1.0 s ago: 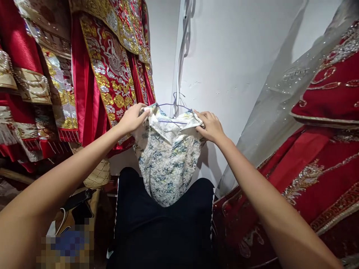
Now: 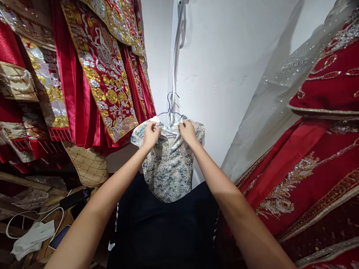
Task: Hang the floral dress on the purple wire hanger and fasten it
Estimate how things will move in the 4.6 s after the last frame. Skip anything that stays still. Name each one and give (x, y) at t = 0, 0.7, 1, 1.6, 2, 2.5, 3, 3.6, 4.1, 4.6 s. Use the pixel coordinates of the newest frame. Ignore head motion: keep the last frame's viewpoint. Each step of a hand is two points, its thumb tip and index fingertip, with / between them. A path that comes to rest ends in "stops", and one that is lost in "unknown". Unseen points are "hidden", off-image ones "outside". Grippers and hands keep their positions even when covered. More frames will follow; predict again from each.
floral dress: (168, 159) (167, 155) (167, 154) (168, 154) (169, 155) (170, 152) (168, 158) (173, 155) (170, 176) (169, 170)
left hand: (160, 127)/(159, 127) (162, 155)/(163, 151) (163, 159)/(165, 153) (165, 164)/(166, 157) (166, 170)/(165, 173) (174, 173)/(174, 175) (171, 116)/(172, 118) (146, 155)/(147, 156) (169, 153)/(170, 154) unknown
right hand: (179, 125)/(180, 128) (170, 151)/(171, 157) (169, 155)/(169, 160) (170, 157)/(170, 161) (170, 165)/(171, 169) (174, 119)/(174, 124) (177, 128)/(177, 132) (177, 160)/(176, 164) (177, 154)/(168, 159) (180, 142)/(178, 136)

